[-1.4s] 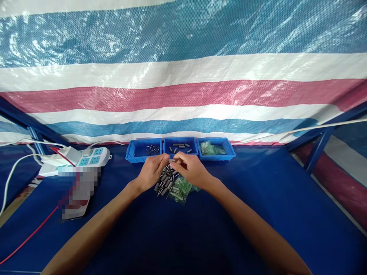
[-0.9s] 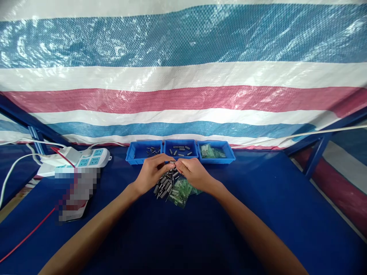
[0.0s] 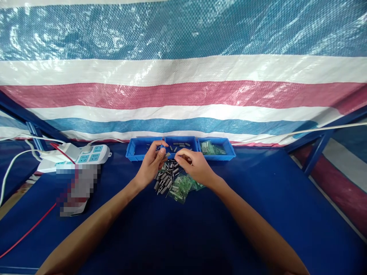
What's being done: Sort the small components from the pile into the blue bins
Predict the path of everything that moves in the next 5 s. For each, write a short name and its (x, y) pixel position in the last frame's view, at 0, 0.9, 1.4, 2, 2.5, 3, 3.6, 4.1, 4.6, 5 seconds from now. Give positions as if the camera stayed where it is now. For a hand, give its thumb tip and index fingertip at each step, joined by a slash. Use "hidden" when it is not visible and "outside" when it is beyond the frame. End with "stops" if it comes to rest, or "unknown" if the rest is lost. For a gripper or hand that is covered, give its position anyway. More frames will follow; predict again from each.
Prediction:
small black cylindrical capacitor: (168, 154) (175, 156) (175, 157) (173, 158) (174, 157) (174, 156) (174, 157) (172, 155) (172, 156) (172, 161)
left hand: (166, 148)/(168, 148) (172, 159)/(172, 155) (173, 162)/(173, 157) (169, 159)/(175, 155) (171, 160)/(173, 155) (171, 159)/(172, 155) (172, 160)/(172, 157) (169, 156)/(170, 152) (170, 154)/(171, 149) (172, 156)/(172, 154)
right hand: (176, 157)/(177, 163) (179, 156)/(183, 166) (179, 155)/(187, 167) (175, 159)/(180, 172) (178, 155)/(181, 167) (178, 155)/(182, 165) (176, 157)/(185, 165) (175, 164)/(180, 169) (175, 162)/(177, 164) (174, 163)/(186, 171)

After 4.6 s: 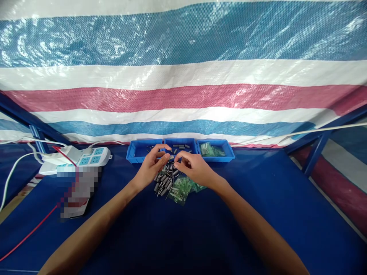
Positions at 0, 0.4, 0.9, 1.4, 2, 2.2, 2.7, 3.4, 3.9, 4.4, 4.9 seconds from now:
left hand: (170, 155)/(171, 151) (171, 157)/(172, 156) (174, 161)/(172, 162) (171, 159)/(165, 158) (170, 156)/(171, 152) (171, 158)/(170, 155) (174, 162)/(174, 159) (170, 157)/(172, 153) (168, 155)/(171, 150) (175, 162)/(175, 153) (174, 161)/(169, 169)
right hand: (175, 164)/(177, 165) (174, 164)/(185, 172) (178, 160)/(184, 171) (178, 161)/(179, 168) (175, 164)/(175, 164) (173, 166)/(176, 168) (177, 160)/(183, 169) (178, 159)/(185, 170) (176, 160)/(175, 160) (182, 152)/(186, 165) (175, 164)/(183, 172)

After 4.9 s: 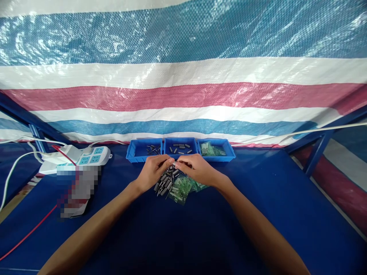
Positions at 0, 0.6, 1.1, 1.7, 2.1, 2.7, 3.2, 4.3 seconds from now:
small black cylindrical capacitor: (175, 163) (176, 161) (175, 158) (174, 161) (170, 157) (173, 163) (189, 142) hidden
left hand: (174, 160)/(169, 169) (176, 164)/(176, 162) (173, 161)/(170, 167) (174, 167)/(177, 157) (171, 162)/(174, 156) (170, 160)/(172, 156) (165, 153)/(167, 151) (169, 156)/(167, 162)
right hand: (175, 164)/(183, 172) (180, 157)/(186, 170) (177, 161)/(184, 168) (178, 159)/(183, 170) (180, 157)/(188, 165) (175, 167)/(180, 170) (191, 142)/(199, 154) (183, 182)/(190, 180)

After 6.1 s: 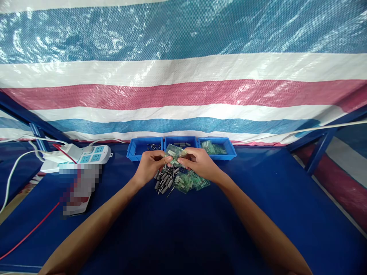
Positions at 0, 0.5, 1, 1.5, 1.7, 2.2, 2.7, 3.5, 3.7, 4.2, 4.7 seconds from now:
left hand: (173, 157)/(170, 165) (173, 158)/(172, 161) (176, 162)/(176, 161) (173, 160)/(171, 166) (172, 159)/(171, 166) (173, 156)/(171, 163) (173, 157)/(171, 157) stops
right hand: (178, 159)/(186, 164) (178, 160)/(185, 164) (179, 159)/(189, 165) (179, 160)/(190, 165) (178, 160)/(189, 164) (180, 160)/(193, 166) (178, 162)/(190, 168) (176, 158)/(185, 164) (176, 159)/(182, 163) (178, 158)/(177, 158) (179, 157)/(176, 159)

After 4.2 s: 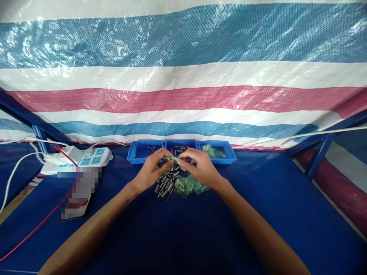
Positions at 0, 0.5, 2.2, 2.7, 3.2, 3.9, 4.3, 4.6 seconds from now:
green circuit board: (173, 159) (174, 160) (206, 151) hidden hidden hidden hidden hidden
green circuit board: (185, 186) (185, 186) (185, 186) (181, 186) (182, 169) (178, 159) (176, 152) (176, 156)
right hand: (178, 161)/(177, 162) (179, 160)/(177, 162) (201, 155)/(206, 163) (182, 185)/(185, 177) (183, 165)/(187, 168) (180, 160)/(185, 161) (180, 156)/(184, 160) (180, 159)/(188, 162)

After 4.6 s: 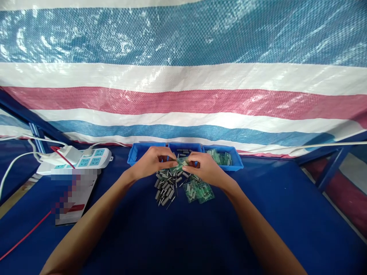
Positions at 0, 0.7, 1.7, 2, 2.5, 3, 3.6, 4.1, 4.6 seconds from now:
green circuit board: (181, 165) (179, 162) (179, 161) stops
left hand: (178, 164)/(177, 164) (178, 163)/(176, 165) (177, 165)/(176, 166) (177, 162)/(176, 163) (176, 163)/(176, 162) (177, 166)/(171, 170) (173, 162)/(171, 163) (173, 165)/(167, 169) (172, 163)/(167, 167)
right hand: (184, 167)/(193, 170) (185, 163)/(187, 166) (183, 164)/(184, 167) (182, 164)/(191, 168) stops

